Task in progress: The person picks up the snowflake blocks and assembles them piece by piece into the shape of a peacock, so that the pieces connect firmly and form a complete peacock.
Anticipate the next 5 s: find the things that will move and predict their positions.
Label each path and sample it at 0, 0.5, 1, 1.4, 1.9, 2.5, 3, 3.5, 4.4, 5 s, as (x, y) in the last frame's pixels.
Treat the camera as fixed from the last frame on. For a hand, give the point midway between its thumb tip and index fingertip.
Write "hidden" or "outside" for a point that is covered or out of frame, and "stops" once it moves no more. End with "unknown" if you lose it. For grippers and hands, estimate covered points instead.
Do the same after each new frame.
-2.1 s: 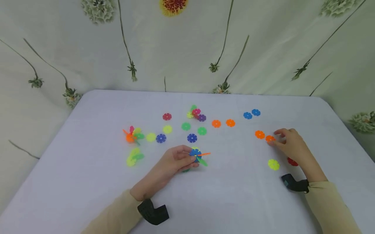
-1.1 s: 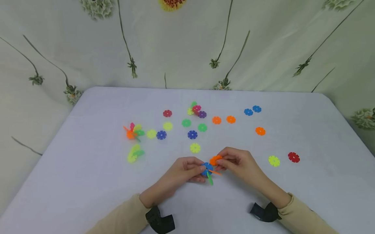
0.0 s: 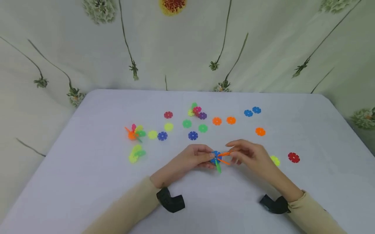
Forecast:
blue, green and orange snowflake assembly: (216, 158) (220, 136) (216, 137) stops
orange snowflake block: (224, 155) (225, 132) (221, 131) stops
yellow snowflake block: (195, 148) (195, 148) (193, 155) (204, 163) (214, 170) (215, 168) (206, 162) (205, 161) (210, 168) (209, 167)
yellow snowflake block: (275, 161) (275, 161) (274, 162) (241, 160) (224, 170) (224, 169) (215, 162) (215, 162) (218, 174) (217, 173)
red snowflake block: (294, 157) (294, 157) (294, 157) (294, 157) (294, 157) (294, 157) (294, 157) (290, 155) (221, 162) (219, 161)
left hand: (207, 156) (209, 135) (187, 156) (197, 163) (206, 169) (206, 167) (200, 163) (199, 162) (203, 166) (202, 165)
right hand: (223, 153) (255, 152) (263, 164) (236, 161) (217, 173) (217, 170) (297, 159) (288, 153) (212, 165) (210, 166)

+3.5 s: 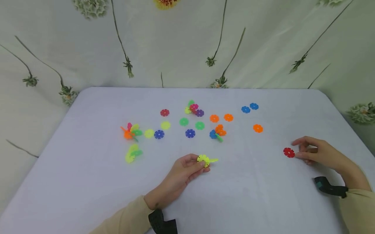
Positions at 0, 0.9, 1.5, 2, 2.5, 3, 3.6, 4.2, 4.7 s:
yellow snowflake block: (203, 161) (207, 167) (207, 166) (207, 165) (204, 159) (204, 160) (205, 164) (186, 128) (175, 116)
yellow snowflake block: (213, 161) (216, 173) (216, 172) (217, 172) (213, 166) (207, 170) (208, 175) (188, 137) (177, 121)
red snowflake block: (289, 152) (219, 162) (217, 161) (216, 162) (212, 157) (212, 164) (214, 169) (194, 133) (182, 117)
orange snowflake block: (258, 129) (258, 129) (258, 129) (258, 129) (257, 129) (235, 137) (212, 159) (192, 126) (181, 112)
left hand: (197, 161) (201, 165) (200, 163) (201, 164) (196, 159) (195, 159) (197, 164) (176, 128) (164, 115)
right hand: (286, 150) (210, 164) (208, 165) (206, 166) (248, 128) (228, 140) (204, 163) (224, 136) (246, 110)

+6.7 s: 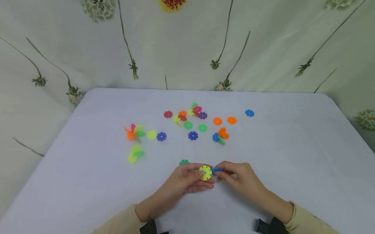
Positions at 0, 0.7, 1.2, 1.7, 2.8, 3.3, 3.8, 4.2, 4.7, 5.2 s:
yellow snowflake block: (205, 173) (204, 174) (204, 176) (193, 160) (200, 172) (199, 171) (200, 172) (163, 117) (148, 112) (146, 113)
blue snowflake block: (217, 170) (216, 169) (212, 172) (201, 155) (201, 184) (207, 179) (208, 178) (167, 125) (153, 116) (152, 114)
blue snowflake block: (250, 113) (250, 113) (250, 113) hidden (211, 165) (209, 167) (208, 169) (169, 118) (154, 111) (152, 109)
left hand: (199, 169) (200, 171) (200, 174) (186, 159) (191, 170) (190, 170) (190, 170) (155, 119) (138, 112) (160, 131)

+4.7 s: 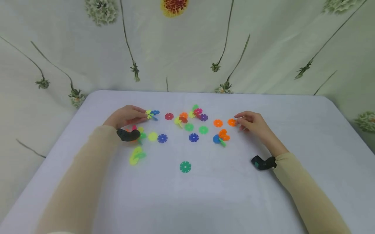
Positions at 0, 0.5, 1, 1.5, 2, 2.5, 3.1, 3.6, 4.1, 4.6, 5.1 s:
dark blue snowflake block: (162, 138) (165, 137) (173, 144) (209, 173) (210, 174) (204, 167) (194, 158) (197, 164) (201, 170) (202, 173) (168, 139)
orange snowflake block: (232, 122) (233, 121) (245, 141) (222, 166) (219, 167) (212, 165) (202, 159) (202, 172) (203, 179) (204, 182) (175, 146)
orange snowflake block: (218, 123) (218, 123) (218, 123) (218, 123) (218, 123) (218, 123) (217, 123) (216, 154) (208, 162) (207, 166) (175, 131)
left hand: (140, 114) (161, 133) (168, 145) (199, 171) (200, 172) (196, 164) (188, 159) (191, 164) (194, 169) (194, 171) (162, 140)
right hand: (228, 118) (224, 122) (235, 143) (213, 170) (210, 172) (204, 168) (212, 123) (209, 155) (199, 167) (198, 171) (182, 161)

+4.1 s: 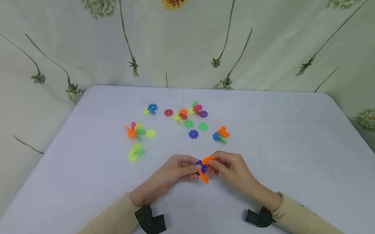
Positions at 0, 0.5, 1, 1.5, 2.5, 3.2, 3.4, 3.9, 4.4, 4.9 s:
dark blue snowflake block: (201, 168) (202, 171) (168, 136) (185, 153) (197, 174) (198, 169) (199, 171) (199, 178) (200, 184) (202, 186)
orange snowflake block: (203, 177) (204, 181) (174, 143) (182, 162) (191, 182) (191, 181) (192, 183) (192, 186) (193, 190) (194, 191)
orange snowflake block: (208, 160) (208, 164) (175, 129) (194, 157) (204, 182) (205, 180) (206, 181) (204, 190) (207, 196) (207, 198)
dark green snowflake block: (186, 165) (186, 165) (186, 165) (201, 145) (197, 161) (197, 159) (197, 160) (198, 165) (199, 171) (202, 173)
left hand: (194, 166) (194, 169) (162, 137) (177, 150) (189, 168) (190, 166) (190, 167) (189, 172) (192, 174) (196, 178)
right hand: (199, 165) (198, 169) (181, 158) (191, 147) (188, 155) (184, 166) (184, 168) (184, 174) (185, 176) (194, 171)

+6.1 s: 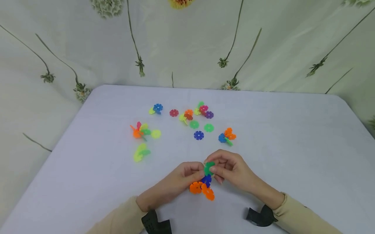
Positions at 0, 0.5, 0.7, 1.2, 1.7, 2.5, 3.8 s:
dark blue snowflake block: (206, 180) (207, 179) (208, 182) (212, 180) (200, 156) (203, 154) (203, 154)
orange snowflake block: (196, 187) (198, 186) (199, 188) (203, 186) (196, 164) (199, 161) (199, 161)
orange snowflake block: (208, 192) (212, 189) (213, 194) (217, 192) (207, 159) (211, 157) (211, 157)
dark green snowflake block: (209, 168) (209, 166) (210, 169) (210, 170) (196, 148) (200, 145) (200, 145)
light green snowflake block: (209, 128) (209, 128) (209, 128) (209, 128) (209, 128) (217, 134) (224, 138)
yellow snowflake block: (156, 134) (156, 134) (156, 134) (156, 134) (156, 134) hidden (187, 137)
left hand: (199, 175) (200, 175) (200, 176) (203, 174) (189, 156) (160, 133) (178, 134)
right hand: (201, 166) (201, 164) (202, 168) (201, 166) (217, 132) (208, 134) (216, 141)

